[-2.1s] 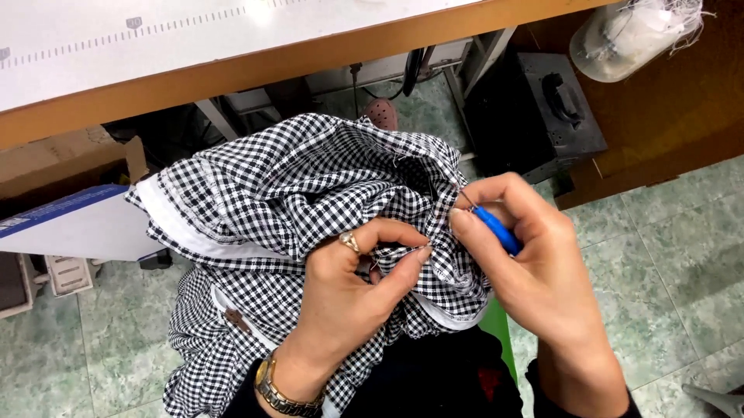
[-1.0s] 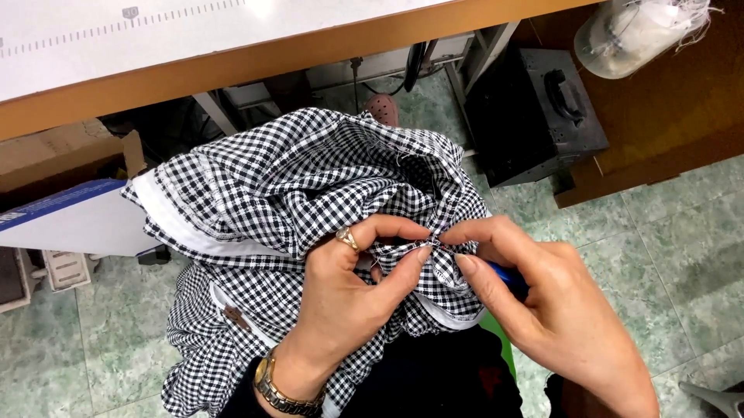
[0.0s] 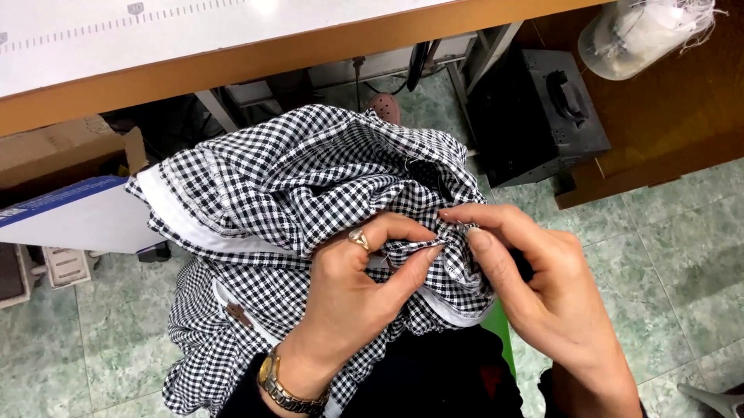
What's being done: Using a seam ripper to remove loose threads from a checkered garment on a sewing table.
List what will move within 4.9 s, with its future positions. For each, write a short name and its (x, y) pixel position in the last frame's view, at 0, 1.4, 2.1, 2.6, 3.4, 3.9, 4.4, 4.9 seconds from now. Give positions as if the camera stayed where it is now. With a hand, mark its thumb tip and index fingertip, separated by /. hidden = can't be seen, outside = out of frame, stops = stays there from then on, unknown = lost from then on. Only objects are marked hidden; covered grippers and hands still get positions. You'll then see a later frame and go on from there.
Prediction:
black-and-white checkered garment: (320, 221) (315, 220) (350, 233) (368, 219) (371, 231) (340, 219) (341, 218) (355, 220)
blue seam ripper: hidden hidden (562, 265) (554, 271) (498, 295) (489, 309) (516, 276) (498, 317)
left hand: (432, 249)/(431, 239) (434, 256)/(432, 247) (447, 257)/(451, 237) (437, 275)/(451, 260) (335, 183)/(354, 198) (391, 257)/(365, 281) (372, 261)/(367, 249) (385, 263)/(411, 237)
right hand: (473, 236)/(444, 219) (506, 194)/(488, 207) (509, 261)/(518, 258) (502, 289)/(509, 259) (465, 274)/(458, 266) (453, 282)/(442, 273) (451, 278)/(458, 246) (458, 296)/(453, 288)

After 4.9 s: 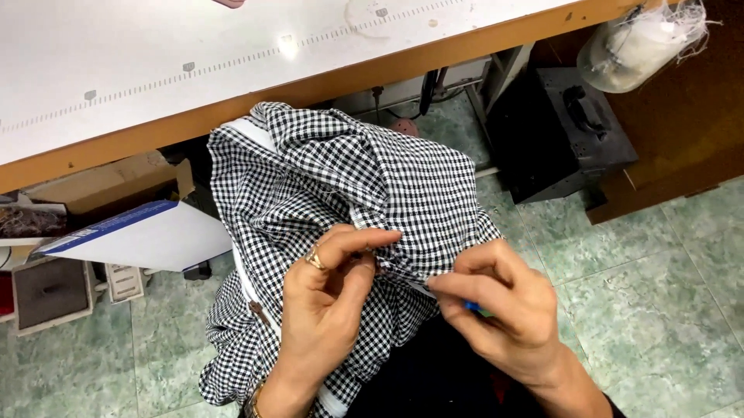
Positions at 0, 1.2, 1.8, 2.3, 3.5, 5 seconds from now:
black-and-white checkered garment: (346, 223) (337, 230) (366, 245) (364, 247) (352, 242) (342, 238)
blue seam ripper: (474, 307) (461, 287) (542, 200) (517, 257) (598, 186) (515, 249)
left hand: (371, 258)/(390, 235) (386, 285)/(371, 224) (389, 214)/(417, 149) (404, 175)/(411, 146) (393, 157)/(406, 187) (290, 147)/(329, 182)
right hand: (440, 289)/(433, 281) (401, 308)/(418, 247) (498, 199)/(500, 203) (485, 239)/(491, 211) (545, 153)/(522, 200) (471, 234)/(463, 259)

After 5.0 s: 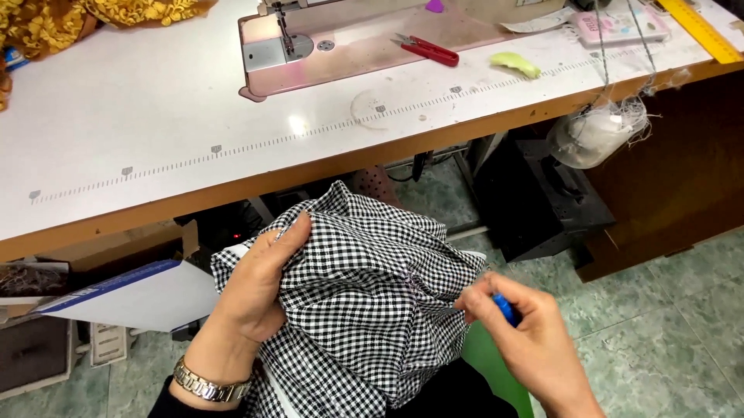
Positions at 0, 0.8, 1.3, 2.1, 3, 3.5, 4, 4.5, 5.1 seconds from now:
black-and-white checkered garment: (349, 296) (353, 306) (352, 309) (348, 314) (365, 308) (356, 317) (364, 309) (354, 307) (375, 279)
blue seam ripper: (503, 307) (486, 298) (481, 296) (477, 290) (540, 265) (516, 279) (512, 290) (498, 312) (502, 324)
left hand: (306, 216)/(338, 245) (316, 271)/(331, 266) (328, 274)/(341, 254) (356, 269)/(367, 270) (258, 259)/(254, 279) (271, 257)/(268, 263) (357, 310)/(339, 273) (277, 276)/(290, 264) (412, 289)/(446, 274)
right hand: (464, 292)/(458, 316) (450, 296)/(450, 281) (455, 282)/(452, 274) (440, 275)/(446, 291) (507, 251)/(509, 274) (486, 265)/(495, 290) (479, 276)/(482, 293) (468, 297)/(466, 315) (468, 311)/(471, 302)

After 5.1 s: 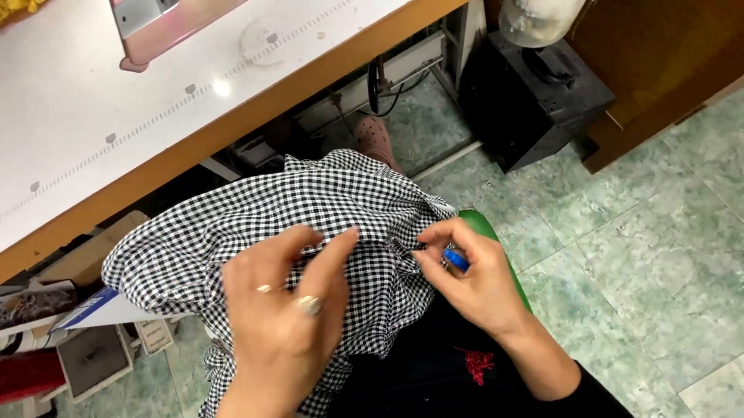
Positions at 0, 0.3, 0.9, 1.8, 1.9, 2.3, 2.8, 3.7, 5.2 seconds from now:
black-and-white checkered garment: (308, 244) (334, 256) (319, 264) (285, 288) (288, 288) (287, 276) (287, 275) (291, 270) (297, 271)
blue seam ripper: (455, 259) (450, 255) (486, 178) (407, 244) (385, 247) (428, 205) (424, 207) (422, 207) (429, 211)
left hand: (321, 253)/(348, 230) (335, 224)/(340, 217) (303, 241)/(313, 242) (298, 234)/(293, 230) (299, 238)/(293, 234) (224, 245)/(220, 241) (264, 249)/(255, 240) (242, 250)/(259, 245) (297, 225)/(290, 219)
right hand: (417, 253)/(418, 243) (416, 245)/(421, 234) (459, 159)/(445, 160) (344, 249)/(367, 234) (335, 260)/(357, 242) (394, 203)/(395, 216) (389, 197)/(389, 214) (393, 202)/(398, 221) (395, 207)/(400, 221)

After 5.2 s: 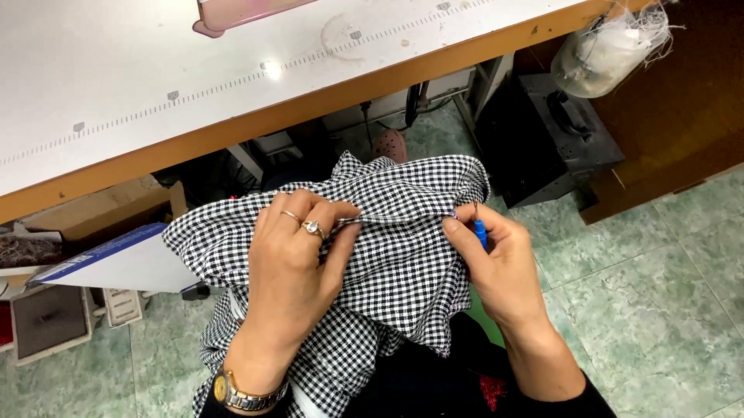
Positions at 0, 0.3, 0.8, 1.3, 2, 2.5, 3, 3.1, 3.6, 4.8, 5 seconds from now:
blue seam ripper: (480, 232) (484, 232) (479, 230) (490, 215) (487, 223) (489, 219) (489, 219) (490, 219) (496, 211) (523, 200) (522, 199)
left hand: (356, 221)/(352, 214) (357, 220)/(347, 231) (405, 217)/(400, 209) (372, 213)/(382, 215) (425, 222)/(431, 220) (392, 224)/(415, 229) (392, 224)/(410, 228) (393, 224)/(409, 228) (392, 225)/(403, 229) (257, 225)/(271, 219) (235, 226)/(246, 223)
right hand: (446, 221)/(449, 237) (447, 222)/(450, 234) (431, 226)/(441, 226) (461, 209)/(452, 208) (447, 219)/(444, 206) (463, 231)/(470, 225) (468, 233)/(468, 222) (469, 231)/(468, 220) (463, 210)/(479, 231) (498, 198)/(491, 198) (497, 198)/(493, 200)

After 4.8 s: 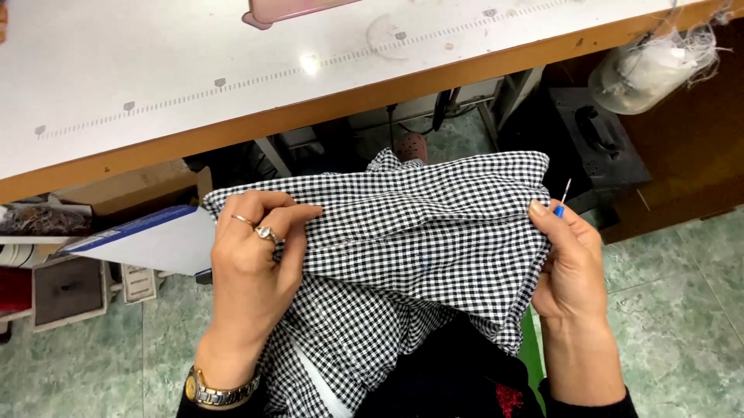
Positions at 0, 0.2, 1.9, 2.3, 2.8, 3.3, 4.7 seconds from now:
black-and-white checkered garment: (384, 261) (377, 260) (317, 258) (353, 271) (359, 259) (356, 263) (348, 262)
blue seam ripper: (559, 210) (557, 210) (616, 197) (538, 216) stops
left hand: (297, 212)/(312, 207) (276, 211)/(287, 209) (22, 263)/outside (208, 220)/(196, 227) (306, 249)/(293, 233) (340, 289)/(340, 273) (189, 231)/(195, 227)
right hand: (533, 207)/(525, 206) (532, 206)/(527, 208) (592, 201)/(582, 172) (516, 214)/(509, 209) (517, 212)/(510, 205) (519, 216)/(513, 211) (522, 212)/(517, 215)

